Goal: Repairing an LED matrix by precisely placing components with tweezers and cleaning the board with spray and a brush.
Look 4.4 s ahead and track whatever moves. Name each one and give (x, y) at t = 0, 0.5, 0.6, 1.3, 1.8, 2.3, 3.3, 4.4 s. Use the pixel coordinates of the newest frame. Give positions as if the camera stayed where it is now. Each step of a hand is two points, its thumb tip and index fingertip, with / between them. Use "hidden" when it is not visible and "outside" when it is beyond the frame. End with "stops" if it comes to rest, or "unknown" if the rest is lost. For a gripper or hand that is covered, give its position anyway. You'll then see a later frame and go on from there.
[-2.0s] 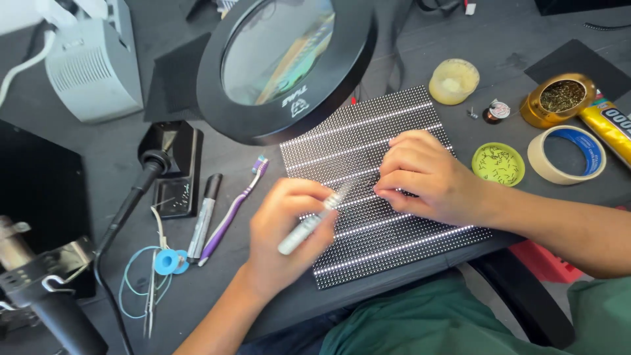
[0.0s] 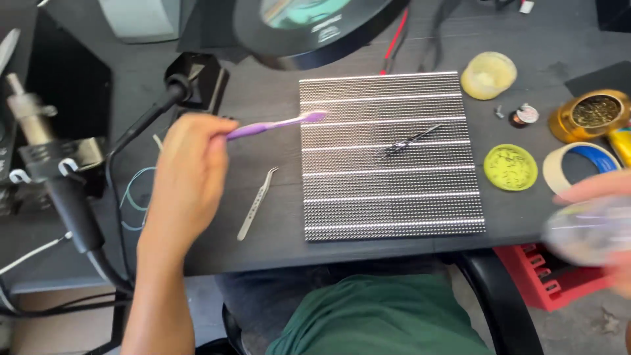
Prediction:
purple and white toothbrush: (258, 128) (290, 123) (284, 122) (296, 120) (309, 125) (308, 126) (312, 133) hidden
clear spray bottle: (595, 231) (384, 217) (371, 212) (439, 255) (456, 239) (454, 238) (454, 243) outside
left hand: (218, 141)/(232, 127) (288, 95)/(270, 108) (280, 95)/(263, 109) (300, 97)/(282, 103) (310, 99)/(297, 105) (309, 102)/(297, 105) (307, 104)/(297, 106) unknown
right hand: (593, 261)/(560, 202) (382, 218)/(343, 184) (379, 216)/(343, 182) (434, 239)/(408, 182) (441, 224)/(423, 171) (445, 226)/(425, 171) (445, 229)/(428, 174) outside

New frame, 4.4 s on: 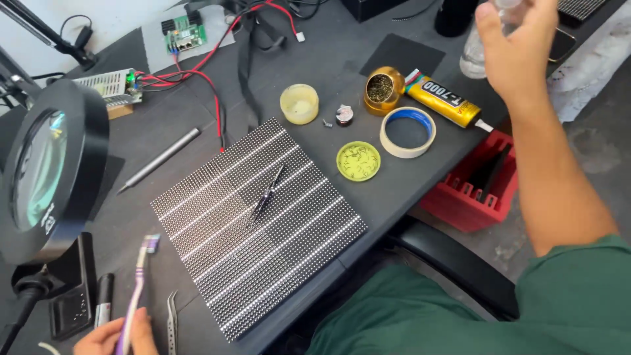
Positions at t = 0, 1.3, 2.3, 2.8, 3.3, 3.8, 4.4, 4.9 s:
silver curved tweezers: (172, 327) (160, 341) (164, 331) (236, 282) (241, 313) (244, 305) (240, 309) (246, 305)
clear spray bottle: (485, 41) (378, 95) hidden hidden hidden hidden hidden hidden
small round jar of yellow flux: (300, 104) (278, 123) (265, 241) (267, 248) (264, 257) (266, 262) (264, 254) (260, 256)
right hand: (489, 9)/outside (277, 169)/(246, 120) (266, 277)/(219, 231) (271, 286)/(223, 233) (273, 295)/(224, 240) (274, 296)/(225, 247) (264, 283)/(231, 251) (259, 279)/(226, 255)

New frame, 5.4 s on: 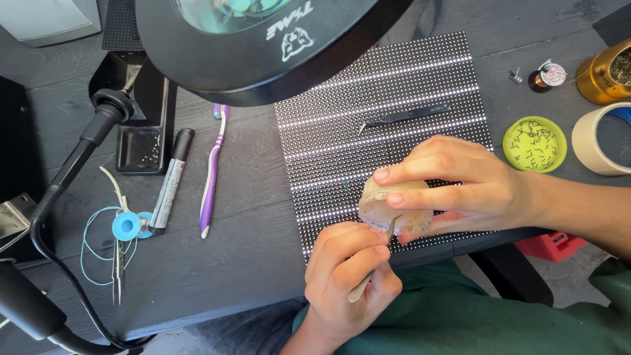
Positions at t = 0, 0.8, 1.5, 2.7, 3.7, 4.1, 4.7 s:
silver curved tweezers: (377, 258) (378, 262) (364, 265) (361, 259) (313, 249) (307, 253) (342, 245)
small round jar of yellow flux: (395, 205) (393, 206) (394, 207) (435, 59) stops
left hand: (377, 246)/(381, 250) (380, 253)/(385, 253) (364, 252)/(366, 260) (369, 266)/(366, 256) (320, 251)/(316, 247) (314, 253)/(311, 249) (345, 252)/(345, 240)
right hand: (402, 236)/(393, 200) (401, 239)/(392, 199) (402, 240)/(390, 198) (430, 84)/(456, 17) (383, 230)/(364, 194) (380, 228)/(363, 193) (380, 222)/(365, 187)

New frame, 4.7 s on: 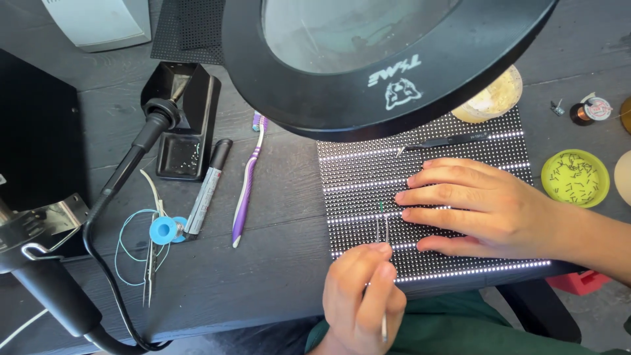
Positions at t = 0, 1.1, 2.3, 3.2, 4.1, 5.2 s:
silver curved tweezers: (384, 274) (404, 260) (405, 267) (400, 257) stops
left hand: (385, 281)/(388, 269) (406, 247)/(414, 242) (401, 269)/(416, 254) (394, 263)/(404, 240) (394, 262)/(402, 239) (390, 258)/(400, 240)
right hand: (416, 250)/(404, 215) (411, 238)/(409, 218) (416, 238)/(414, 220) (415, 238)/(418, 225) (415, 240)/(402, 225) (417, 235)/(422, 228)

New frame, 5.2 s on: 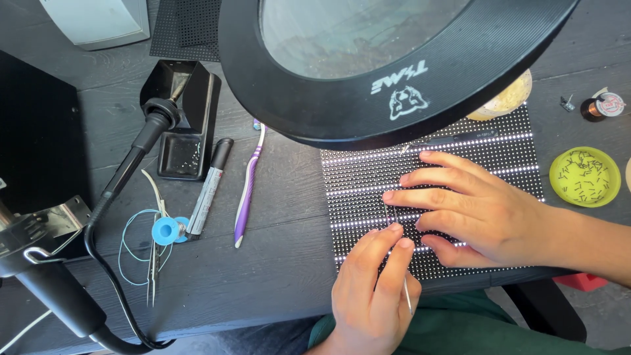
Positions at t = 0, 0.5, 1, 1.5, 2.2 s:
silver curved tweezers: (400, 258) (399, 259) (399, 271) (397, 261) (397, 260)
left hand: (394, 260)/(405, 243) (394, 263)/(404, 243) (390, 272)/(405, 257) (395, 266)/(401, 248) (394, 263)/(402, 244)
right hand: (423, 237)/(427, 229) (420, 239)/(413, 231) (422, 238)/(423, 224) (423, 238)/(417, 220) (423, 237)/(418, 220)

